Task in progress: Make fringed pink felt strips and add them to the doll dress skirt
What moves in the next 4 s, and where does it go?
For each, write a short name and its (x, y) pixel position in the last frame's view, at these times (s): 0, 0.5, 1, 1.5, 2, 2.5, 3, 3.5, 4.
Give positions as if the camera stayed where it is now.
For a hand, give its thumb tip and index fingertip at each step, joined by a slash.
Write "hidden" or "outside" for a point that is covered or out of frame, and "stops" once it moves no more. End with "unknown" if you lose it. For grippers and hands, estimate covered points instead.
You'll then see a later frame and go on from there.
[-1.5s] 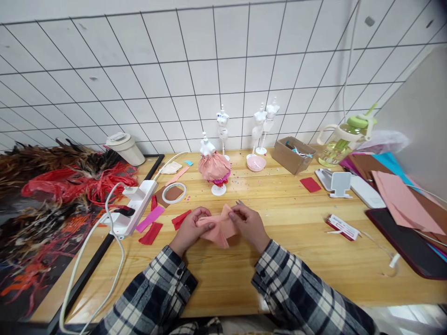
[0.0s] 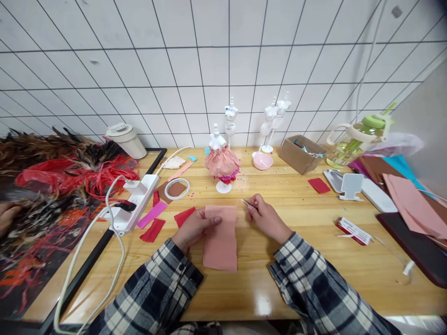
black thread snips: (249, 206) (246, 222) (247, 221) (244, 221) (243, 220) (241, 222) stops
left hand: (222, 222)/(225, 217) (228, 222)/(229, 216) (230, 224)/(230, 216) (230, 225)/(230, 216) (231, 223)/(228, 213) (233, 225)/(230, 215) (233, 226)/(231, 216) stops
right hand: (250, 206)/(249, 207) (249, 211)/(251, 232) (248, 212)/(251, 231) (245, 215)/(250, 231) (245, 214)/(248, 230) (242, 216)/(246, 231) (240, 216)/(243, 230) stops

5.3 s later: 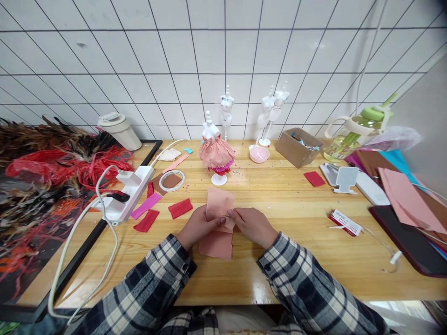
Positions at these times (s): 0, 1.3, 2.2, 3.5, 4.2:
pink felt sheet: (218, 226) (219, 227) (221, 229) (223, 233) (225, 236)

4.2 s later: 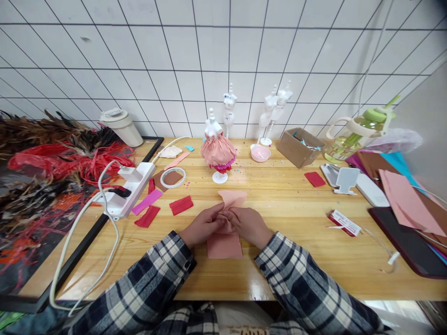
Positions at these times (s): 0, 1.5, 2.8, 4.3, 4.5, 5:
pink felt sheet: (225, 233) (222, 219) (221, 216) (222, 223) stops
left hand: (229, 221)/(231, 216) (221, 218)/(222, 198) (224, 216)/(224, 208) (229, 218)/(230, 209) stops
right hand: (224, 212)/(229, 222) (229, 212)/(237, 215) (242, 199)/(244, 219) (237, 202)/(243, 221) stops

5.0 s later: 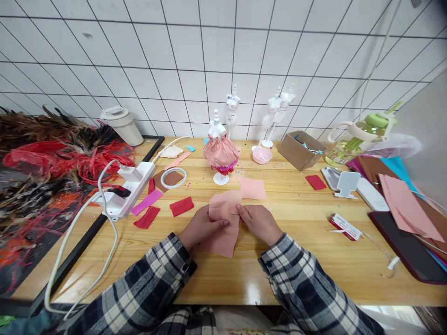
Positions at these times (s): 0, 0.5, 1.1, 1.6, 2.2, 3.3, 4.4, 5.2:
left hand: (231, 222)/(231, 212) (230, 220)/(228, 206) (230, 220)/(228, 207) (231, 222)/(231, 211) (232, 218)/(233, 208) (232, 217)/(233, 208) (233, 220)/(233, 214) (235, 222)/(230, 232)
right hand: (238, 206)/(244, 223) (239, 205)/(245, 224) (239, 205)/(246, 224) (237, 206)/(242, 224) (237, 206)/(242, 223) (237, 206)/(242, 218) (234, 207)/(238, 219) (231, 209)/(236, 219)

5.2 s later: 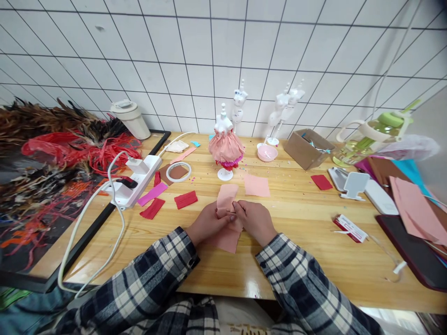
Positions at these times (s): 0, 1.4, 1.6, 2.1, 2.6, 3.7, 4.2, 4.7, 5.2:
pink felt sheet: (226, 224) (229, 229) (229, 229) (230, 231) (230, 233) (230, 234) (224, 234) (225, 230) (235, 215)
black thread snips: (233, 213) hidden hidden hidden hidden hidden (250, 196) (249, 199) (254, 204)
left hand: (237, 217)/(232, 226) (234, 215)/(237, 202) (233, 214)/(236, 203) (233, 214)/(239, 203) (233, 216)/(238, 210) (232, 217)/(232, 215) (228, 209)/(232, 203) (227, 205)/(226, 193) (236, 229)/(237, 220)
right hand: (234, 204)/(238, 214) (237, 202)/(238, 216) (237, 202)/(238, 215) (236, 202)/(238, 215) (233, 205)/(234, 213) (236, 202)/(238, 212) (244, 198)/(247, 193) (244, 201)/(242, 193) (243, 208)/(246, 210)

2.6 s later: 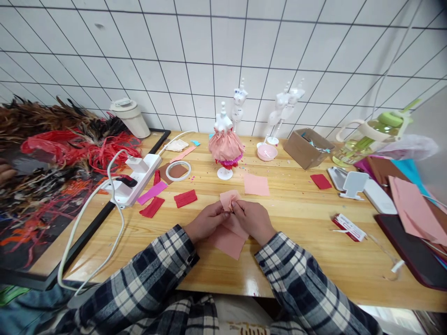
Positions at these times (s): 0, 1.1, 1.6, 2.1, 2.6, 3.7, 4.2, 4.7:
pink felt sheet: (229, 232) (230, 233) (223, 233) (224, 229) (234, 214) (222, 210) (224, 209) (221, 205)
black thread snips: hidden hidden (249, 195) (249, 197) (253, 203) (244, 205) (244, 206) (244, 199)
left hand: (232, 214)/(238, 209) (231, 215)/(232, 214) (227, 208)/(231, 202) (226, 204)/(226, 192) (235, 228)/(237, 219) (228, 208)/(230, 200) (229, 211)/(231, 199) (223, 206)/(225, 193)
right hand: (233, 203)/(234, 212) (235, 201)/(237, 210) (243, 197)/(247, 192) (243, 199)/(241, 192) (243, 206)/(245, 209) (246, 195)/(245, 215) (244, 198)/(246, 216) (245, 195)/(245, 209)

